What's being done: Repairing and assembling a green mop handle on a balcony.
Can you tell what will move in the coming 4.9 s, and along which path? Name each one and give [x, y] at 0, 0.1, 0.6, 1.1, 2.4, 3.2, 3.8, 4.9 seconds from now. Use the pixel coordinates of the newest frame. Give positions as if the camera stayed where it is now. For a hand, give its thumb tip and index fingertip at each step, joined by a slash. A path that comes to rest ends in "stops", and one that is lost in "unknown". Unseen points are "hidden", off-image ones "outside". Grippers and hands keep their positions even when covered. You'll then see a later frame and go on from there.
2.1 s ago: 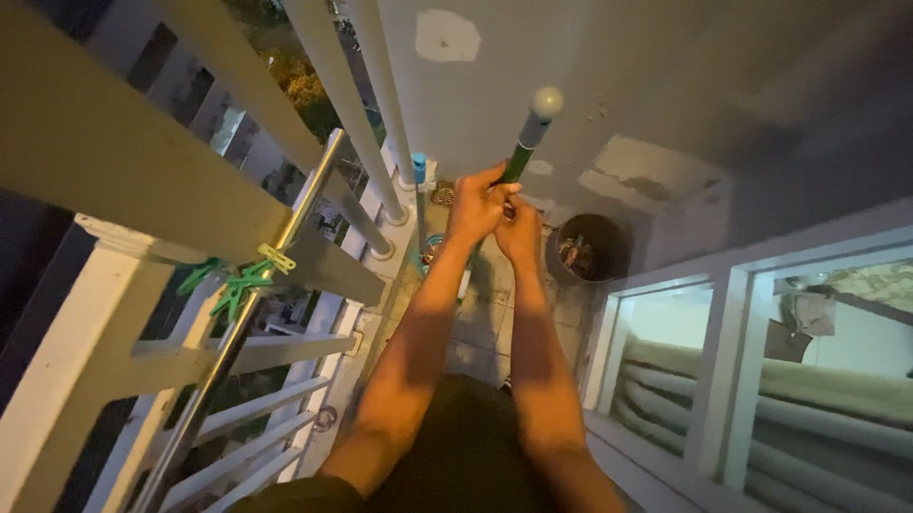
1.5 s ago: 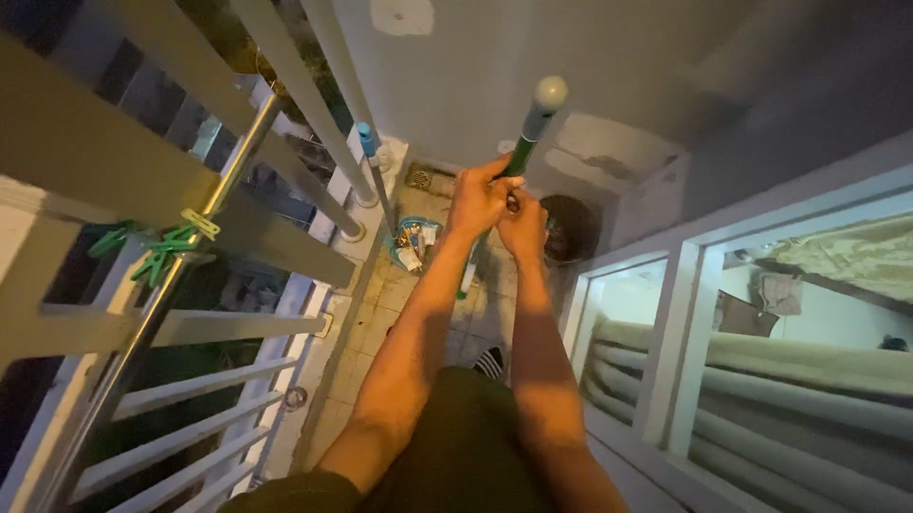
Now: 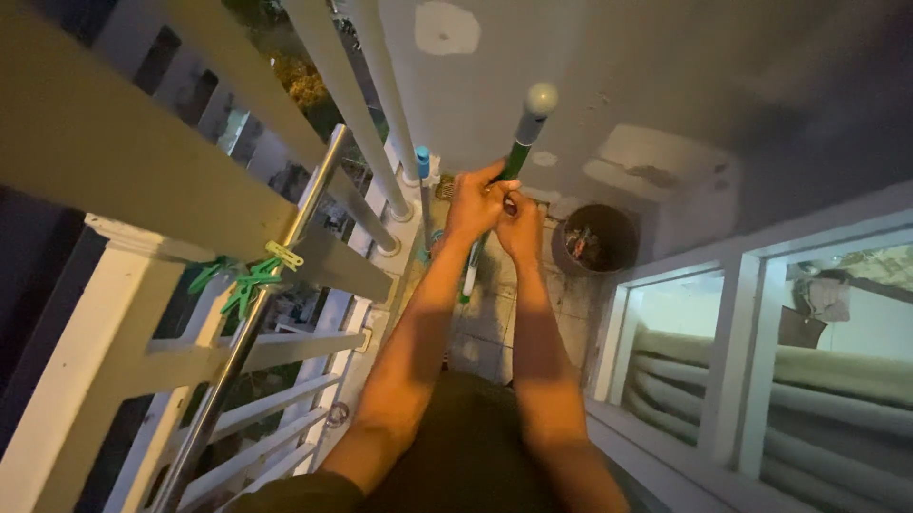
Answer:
green-handled broom: [511, 170] [513, 169] [555, 183] [613, 194] [500, 158] [588, 182] [628, 192] [510, 158]
left hand: [511, 182]/[512, 161] [512, 183]/[514, 160] [560, 195]/[561, 170] [606, 212]/[614, 187] [501, 171]/[499, 151] [592, 198]/[592, 172] [639, 208]/[640, 191] [510, 171]/[509, 155]
right hand: [494, 203]/[497, 192] [495, 204]/[498, 195] [531, 218]/[537, 200] [591, 232]/[599, 217] [489, 198]/[488, 181] [564, 218]/[570, 205] [607, 229]/[615, 214] [494, 193]/[494, 182]

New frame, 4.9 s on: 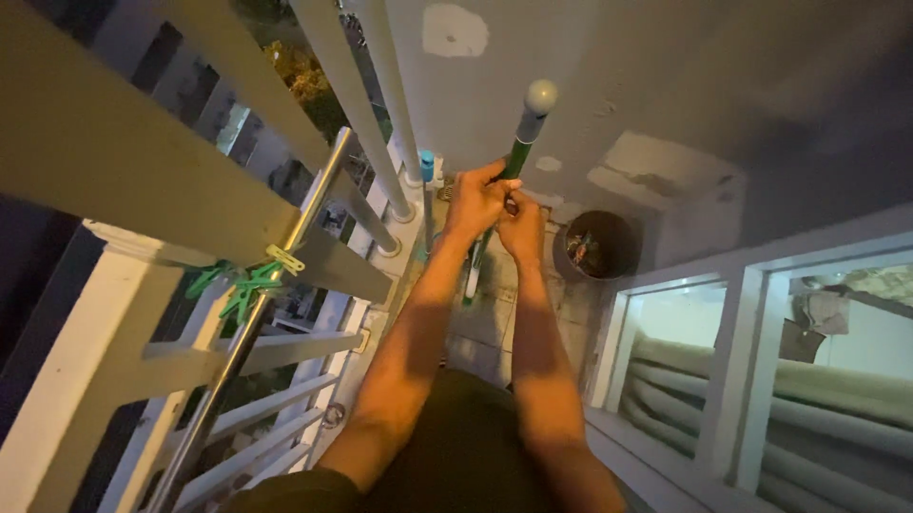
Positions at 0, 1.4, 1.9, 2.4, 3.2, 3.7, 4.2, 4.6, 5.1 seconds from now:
green-handled broom: [514, 167] [638, 202] [631, 201] [567, 184] [505, 166] [550, 180] [632, 203] [656, 212] [602, 197]
left hand: [514, 180]/[513, 164] [644, 220]/[646, 203] [638, 217]/[639, 197] [572, 199]/[570, 177] [507, 180]/[508, 159] [549, 192]/[552, 168] [631, 223]/[641, 202] [665, 228]/[669, 206] [599, 210]/[609, 190]
right hand: [497, 201]/[497, 190] [613, 238]/[618, 224] [606, 234]/[613, 224] [549, 217]/[554, 204] [490, 199]/[491, 187] [529, 213]/[531, 200] [607, 236]/[610, 224] [632, 247]/[637, 234] [579, 232]/[586, 217]

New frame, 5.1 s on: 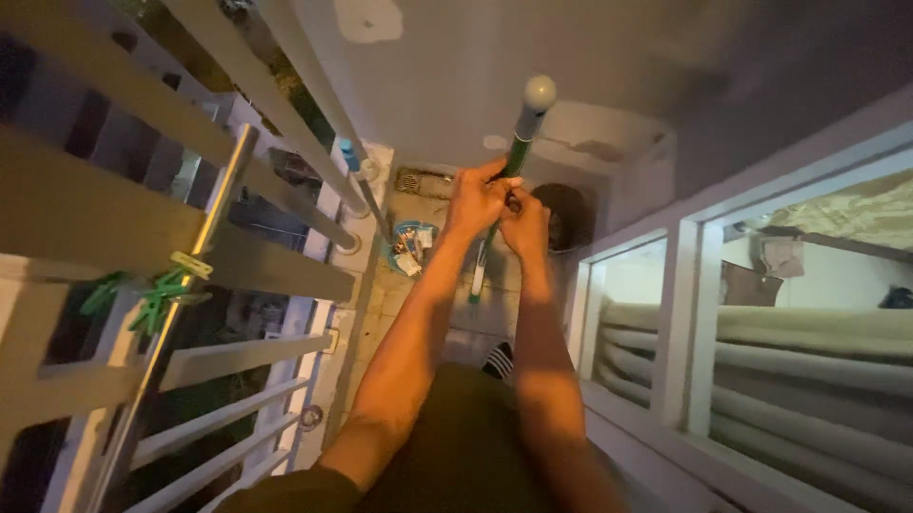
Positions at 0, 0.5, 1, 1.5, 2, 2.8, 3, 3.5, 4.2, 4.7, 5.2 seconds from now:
green-handled broom: [514, 165] [433, 147] [419, 144] [475, 155] [460, 153] [443, 153] [482, 163] [556, 180] [521, 175] [446, 157] [416, 163]
left hand: [508, 178]/[515, 157] [432, 158]/[433, 151] [414, 156]/[415, 133] [474, 168]/[470, 146] [458, 166]/[461, 157] [439, 166]/[438, 143] [481, 176]/[481, 153] [560, 197]/[561, 179] [516, 189]/[522, 166] [442, 169]/[441, 149] [406, 174]/[404, 156]
right hand: [500, 203]/[506, 188] [427, 186]/[432, 174] [414, 184]/[412, 167] [462, 192]/[465, 177] [456, 191]/[460, 177] [429, 189]/[432, 175] [464, 199]/[471, 186] [536, 214]/[546, 206] [509, 212]/[510, 197] [439, 192]/[443, 180] [408, 199]/[411, 182]

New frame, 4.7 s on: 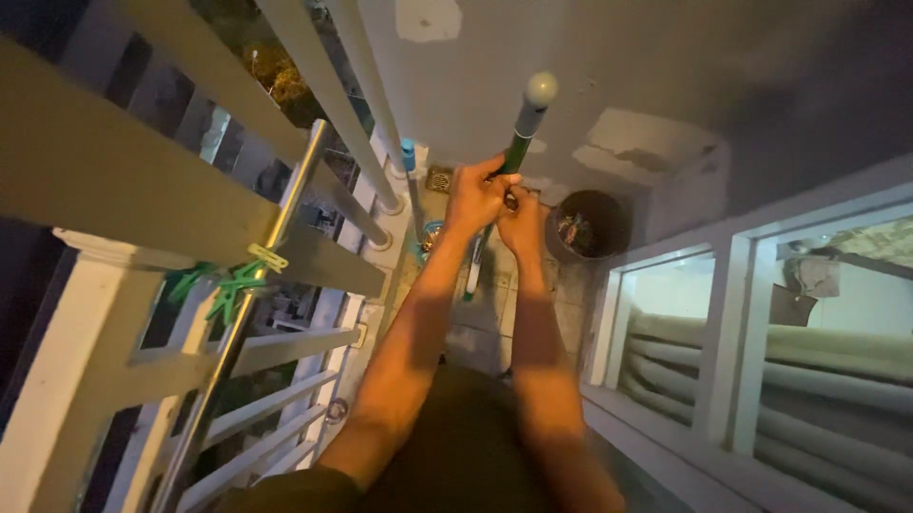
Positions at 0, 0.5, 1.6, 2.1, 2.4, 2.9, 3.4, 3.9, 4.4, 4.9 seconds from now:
green-handled broom: [512, 162] [481, 167] [526, 169] [514, 165] [510, 169] [496, 164] [488, 160] [493, 153] [486, 155] [494, 155]
left hand: [512, 176]/[510, 155] [476, 179]/[475, 160] [522, 185]/[524, 162] [511, 179]/[515, 164] [509, 181]/[510, 174] [496, 179]/[499, 175] [483, 171]/[487, 160] [489, 165]/[486, 162] [483, 166]/[483, 154] [491, 166]/[489, 151]
right hand: [498, 197]/[503, 185] [466, 202]/[470, 185] [512, 201]/[515, 186] [498, 197]/[506, 181] [496, 199]/[501, 185] [489, 202]/[495, 182] [476, 191]/[478, 174] [487, 193]/[489, 173] [479, 193]/[483, 173] [481, 190]/[481, 178]

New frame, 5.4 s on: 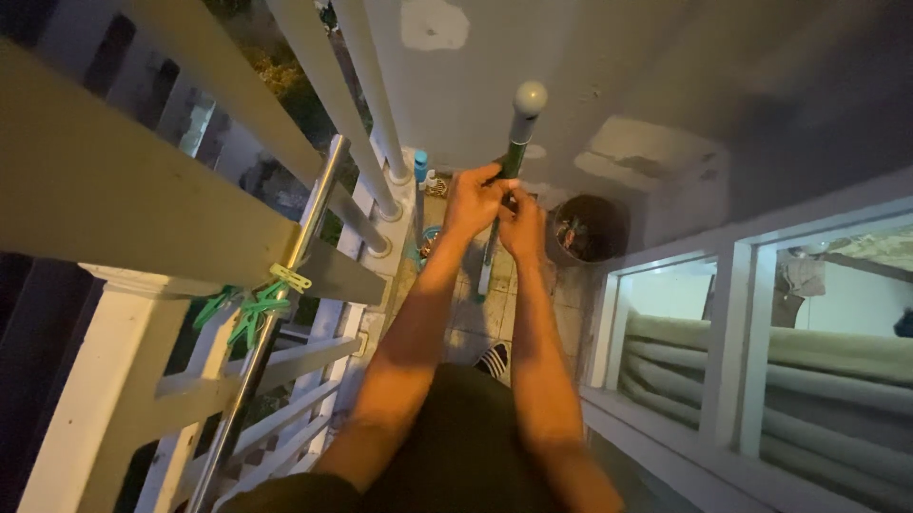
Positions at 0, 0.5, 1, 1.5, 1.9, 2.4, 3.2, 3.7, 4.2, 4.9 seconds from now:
left hand: [513, 180]/[509, 178] [504, 176]/[505, 158] [519, 174]/[516, 173] [513, 175]/[509, 170] [510, 176]/[509, 156] [522, 183]/[517, 182] [509, 179]/[508, 164] [522, 183]/[516, 182] [508, 179]/[508, 166] [510, 180]/[503, 180]

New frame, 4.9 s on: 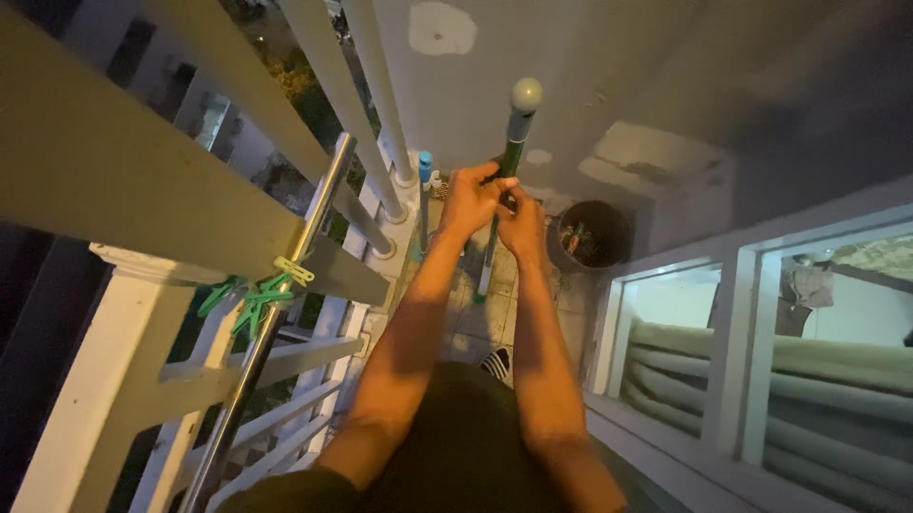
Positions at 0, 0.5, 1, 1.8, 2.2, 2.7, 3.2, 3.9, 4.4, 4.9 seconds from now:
green-handled broom: [508, 165] [503, 162] [518, 188] [574, 246] [639, 292] [693, 349] [699, 374] [698, 382] [697, 392] [687, 388]
blue long-handled dustpan: [424, 239] [424, 239] [424, 239] [451, 254] [540, 304] [622, 336] [637, 284] [666, 293] [682, 282] [663, 258]
left hand: [511, 179]/[504, 179] [505, 176]/[504, 164] [453, 179]/[432, 144] [486, 187]/[484, 172] [543, 211]/[540, 195] [616, 244]/[622, 226] [660, 249]/[669, 236] [667, 253]/[682, 240] [695, 261]/[705, 255] [687, 265]/[700, 259]
right hand: [500, 204]/[501, 183] [489, 200]/[490, 188] [494, 199]/[503, 200] [553, 240]/[563, 238] [616, 285]/[624, 287] [675, 336]/[681, 340] [690, 355]/[692, 366] [689, 363]/[688, 378] [691, 373]/[694, 385] [685, 368]/[681, 382]

